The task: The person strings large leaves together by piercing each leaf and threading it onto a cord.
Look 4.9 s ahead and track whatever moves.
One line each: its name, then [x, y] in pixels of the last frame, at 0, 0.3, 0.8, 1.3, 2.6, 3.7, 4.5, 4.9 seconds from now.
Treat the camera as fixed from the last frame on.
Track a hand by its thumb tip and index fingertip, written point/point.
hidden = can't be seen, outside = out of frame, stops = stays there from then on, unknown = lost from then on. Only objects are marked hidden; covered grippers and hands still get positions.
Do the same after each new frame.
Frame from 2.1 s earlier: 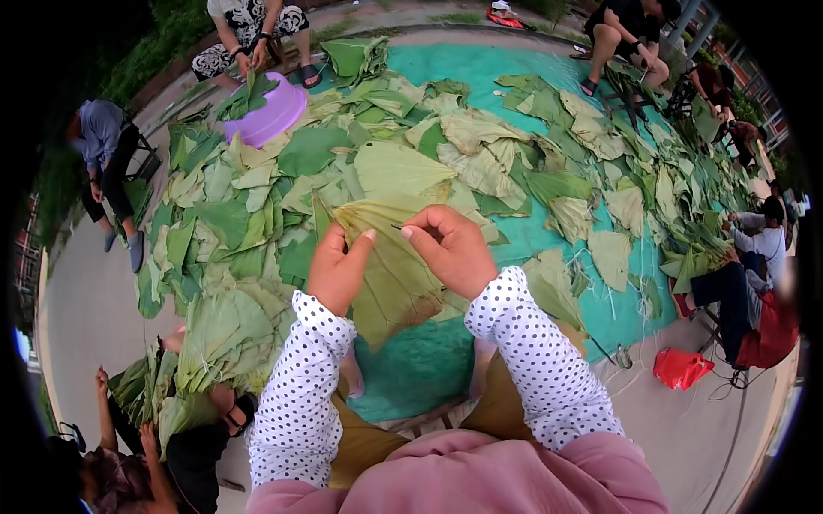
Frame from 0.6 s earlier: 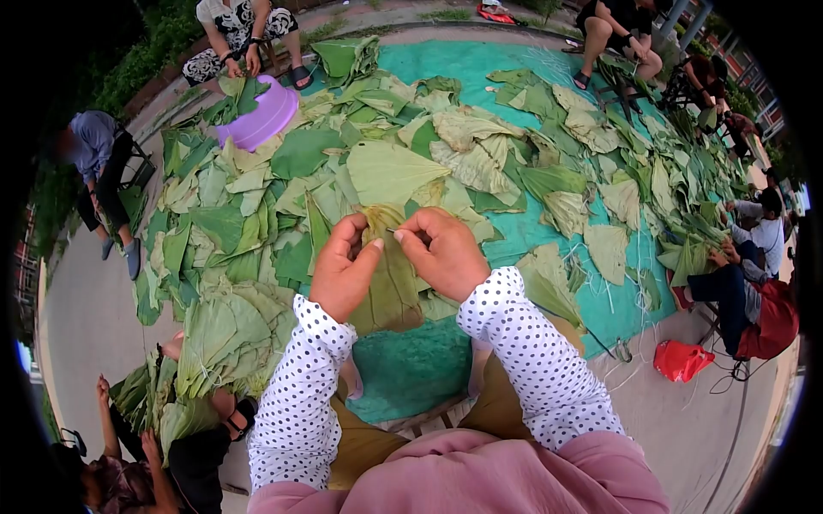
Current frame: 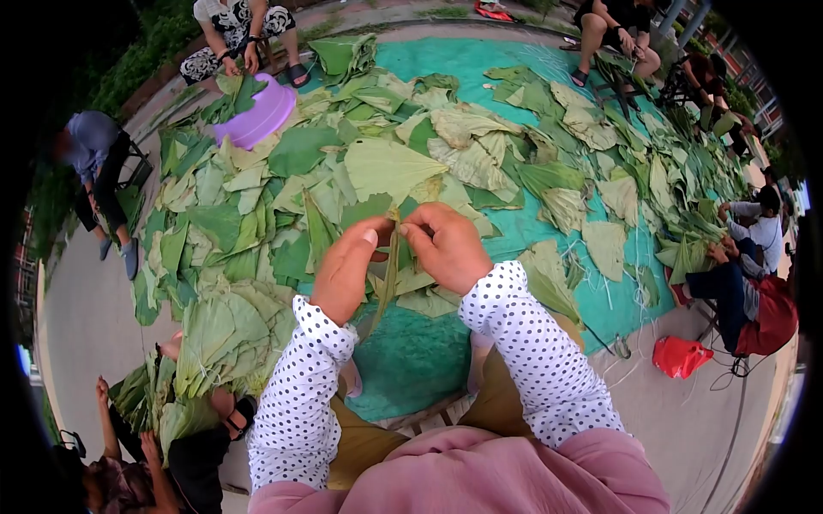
black cord with needle tip: [396, 225] [389, 235] [383, 237] [419, 226] [410, 230] [479, 183] [452, 172] [457, 175]
leaf with brown patch: [386, 276] [394, 299] [347, 323] [423, 306] hidden [567, 302] stops
ragged speckled leaf: hidden hidden hidden hidden hidden [369, 206] [362, 225] [369, 235]
left hand: [379, 238]/[385, 221] [379, 240]/[382, 234] [383, 242]/[381, 234] [389, 226]/[390, 222] [389, 224]/[394, 220] [337, 195]/[330, 187] [286, 227]/[289, 202] [293, 232]/[297, 206]
right hand: [408, 231]/[414, 230] [401, 240]/[406, 238] [391, 248]/[396, 213] [452, 224]/[454, 213] [431, 239]/[422, 229] [491, 195]/[478, 195] [462, 183]/[452, 178] [467, 182]/[458, 181]

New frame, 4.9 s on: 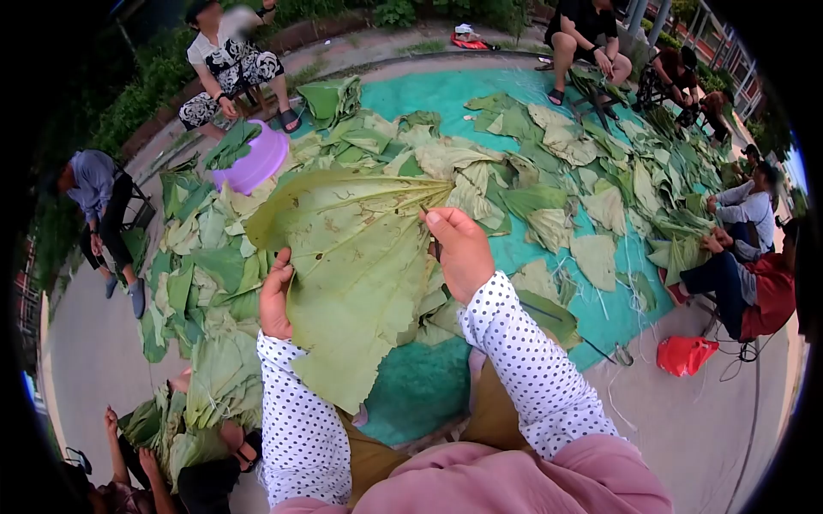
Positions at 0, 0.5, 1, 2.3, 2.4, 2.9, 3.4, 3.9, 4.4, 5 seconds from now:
black cord with needle tip: [424, 211] [383, 252] [363, 280] [379, 265] [379, 264] [373, 272] [437, 265] [447, 288] [384, 270] [463, 210]
ragged speckled leaf: [354, 270] [385, 293] [375, 301] [390, 316] [389, 316] [394, 318] [447, 318] [511, 314] [544, 314] [544, 314]
left hand: [289, 270]/[292, 248] [366, 267]/[359, 251] [348, 260]/[351, 254] [369, 271]/[369, 261] [368, 270]/[370, 259] [375, 271]/[377, 267] [360, 258]/[363, 254] [345, 261]/[349, 256] [366, 264]/[369, 258] [410, 260]/[407, 253]
right hand: [433, 216]/[427, 216] [399, 255]/[399, 247] [377, 278]/[378, 274] [389, 269]/[396, 266] [389, 268]/[396, 265] [387, 266]/[385, 249] [498, 261]/[495, 256] [566, 316]/[565, 312] [400, 277]/[396, 270] [474, 218]/[473, 220]

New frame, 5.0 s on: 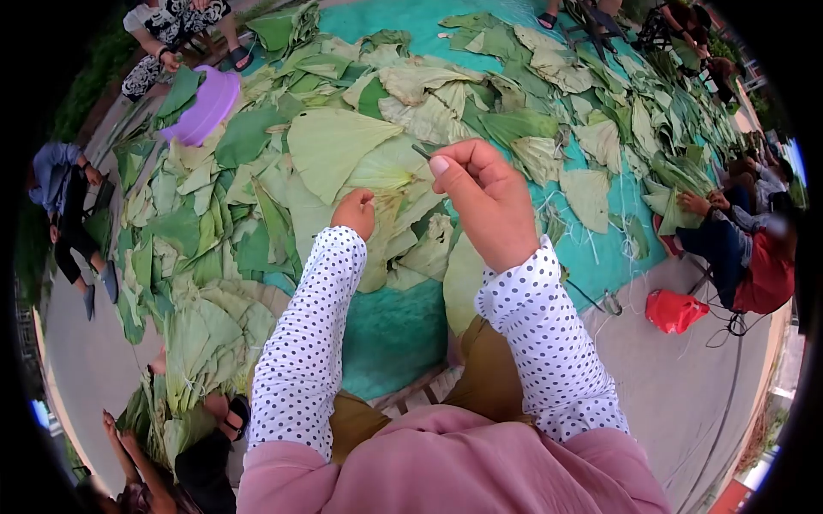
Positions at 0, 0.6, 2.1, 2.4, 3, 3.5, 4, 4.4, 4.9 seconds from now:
black cord with needle tip: [422, 152] [416, 163] [335, 232] [321, 235] [321, 236] [320, 241] [330, 247] [416, 227] [445, 248]
broad green triangular leaf: [315, 218] [318, 217] [339, 255] [340, 276] [338, 290] [350, 299] [326, 263] [406, 288] [495, 253]
left hand: [369, 203]/[366, 194] [367, 210]/[373, 196] [294, 232]/[293, 219] [298, 240]/[299, 225] [303, 243]/[304, 228] [310, 241]/[316, 231] [321, 237]/[327, 237] [319, 231]/[327, 227] [309, 229]/[316, 224]
right hand: [438, 165]/[438, 166] [436, 175]/[433, 174] [352, 235]/[359, 230] [335, 240]/[344, 234] [332, 239]/[344, 233] [330, 243]/[339, 237] [342, 264]/[334, 233] [499, 231]/[497, 219] [558, 278]/[560, 269]

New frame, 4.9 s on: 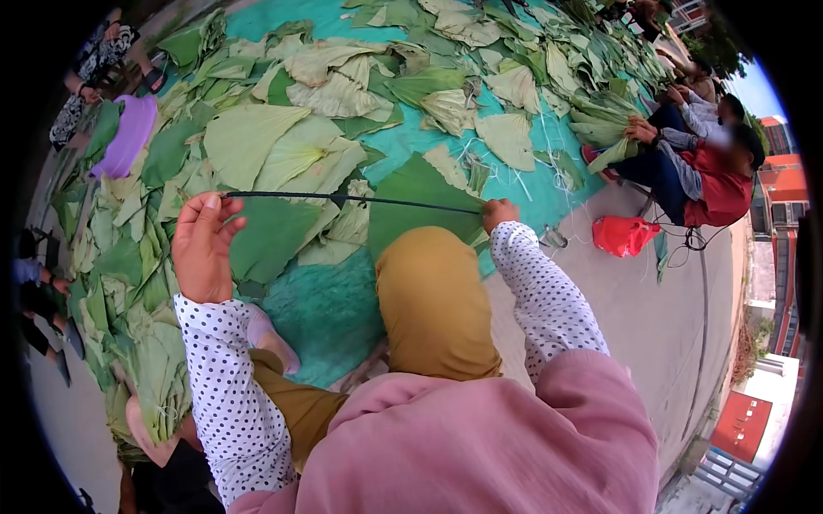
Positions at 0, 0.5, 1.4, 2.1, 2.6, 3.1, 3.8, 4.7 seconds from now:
black cord with needle tip: [354, 199] [247, 194] [264, 153] [245, 176] [234, 203] [232, 197] [225, 216] [232, 216]
broad green triangular leaf: [418, 206] [382, 267] stops
dark green pointed leaf: [273, 235] [273, 235] [273, 235] [273, 235] [225, 236] [199, 214] [236, 266] [260, 249]
left hand: [211, 199]/[218, 194] [232, 196]/[238, 188] [296, 219]/[298, 212] [286, 243]/[286, 234] [298, 263]/[301, 245] [243, 230]/[237, 213] [211, 223]/[212, 212] [225, 224]/[226, 218]
right hand: [485, 214]/[486, 206] [262, 203]/[262, 196] [283, 156]/[279, 152] [263, 175]/[260, 174] [248, 200]/[245, 196] [247, 199]/[248, 194] [238, 213]/[244, 208] [245, 214]/[252, 208]

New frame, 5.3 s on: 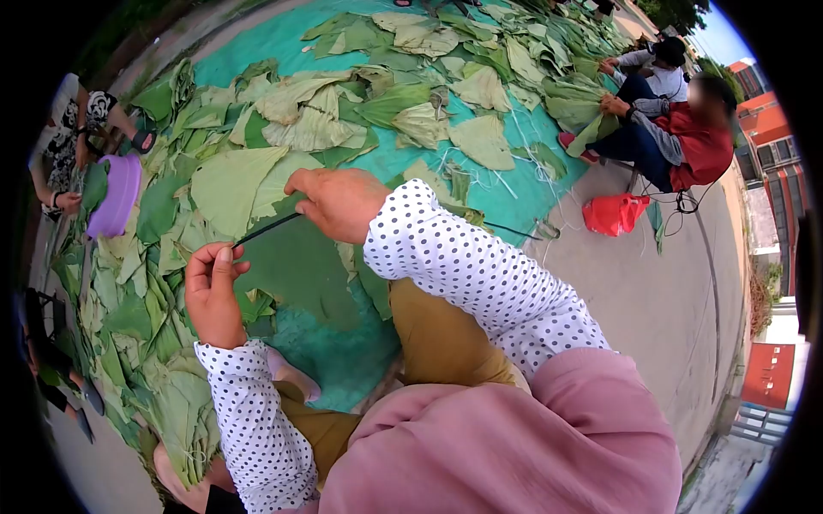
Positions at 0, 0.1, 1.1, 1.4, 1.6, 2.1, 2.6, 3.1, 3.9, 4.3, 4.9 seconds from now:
black cord with needle tip: [267, 227] [288, 218] [235, 261] [255, 211] [265, 186] [258, 200] [264, 192] [257, 201] [243, 222] [223, 248] [231, 247]
dark green pointed leaf: [302, 263] [317, 252] [398, 204] stops
large fan-shaped leaf with pale underside: [234, 186] [234, 186] [234, 186] [234, 186] [234, 186] [234, 186] [243, 255] [237, 248] [237, 237] [268, 243] [250, 279]
pale leaf with yellow veins: [280, 180] [280, 180] [280, 180] [280, 180] [280, 180] [259, 185] [269, 280] [194, 322] stops
left hand: [224, 251]/[226, 247] [222, 252]/[225, 249] [223, 261]/[226, 257] [218, 245]/[220, 244] [252, 261]/[246, 249] [249, 249]/[243, 237] [272, 329]/[268, 322] [277, 212]/[281, 193] [183, 244]/[173, 236] [200, 249]/[195, 239] [225, 266]/[221, 240]
right hand: [308, 208]/[301, 190] [349, 191]/[346, 175] [247, 262]/[244, 254] [265, 216]/[269, 216] [275, 190]/[279, 192] [272, 200]/[270, 194] [276, 198]/[274, 194] [269, 204]/[264, 196] [256, 224]/[259, 222] [235, 246]/[241, 241] [241, 247]/[245, 243]

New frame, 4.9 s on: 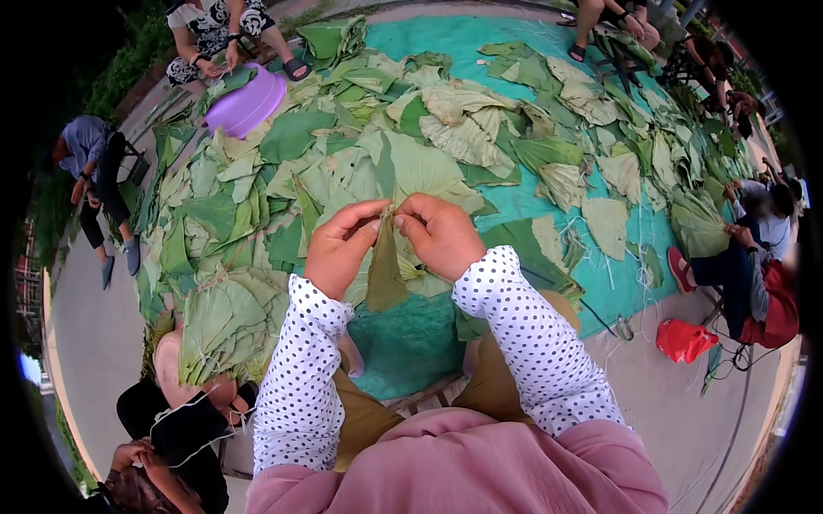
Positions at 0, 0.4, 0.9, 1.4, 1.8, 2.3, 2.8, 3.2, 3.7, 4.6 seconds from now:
black cord with needle tip: [392, 216] [390, 227] [423, 214] [477, 236] [474, 251] [405, 216] [406, 216] [407, 209] [404, 219] [402, 209]
large fan-shaped leaf with pale underside: [385, 251] [369, 259] [392, 236] [500, 249] [519, 249] stops
pale leaf with yellow veins: [383, 275] [383, 275] [383, 275] [383, 275] [383, 275] [383, 275] [350, 238] [338, 224] [411, 266] [585, 259]
left hand: [378, 229]/[385, 204] [382, 228]/[387, 208] [387, 212]/[385, 184] [377, 207]/[373, 182] [391, 214]/[390, 188] [380, 222]/[381, 210] [415, 282]/[423, 269] [404, 234]/[403, 231] [350, 200]/[353, 206] [375, 212]/[377, 211]
right hand: [403, 221]/[406, 219] [396, 235]/[399, 230] [463, 208]/[462, 214] [570, 263]/[571, 260] [530, 236]/[527, 228] [420, 224]/[422, 224] [421, 220]/[420, 216] [425, 214]/[425, 211] [418, 225]/[424, 226] [408, 224]/[418, 221]

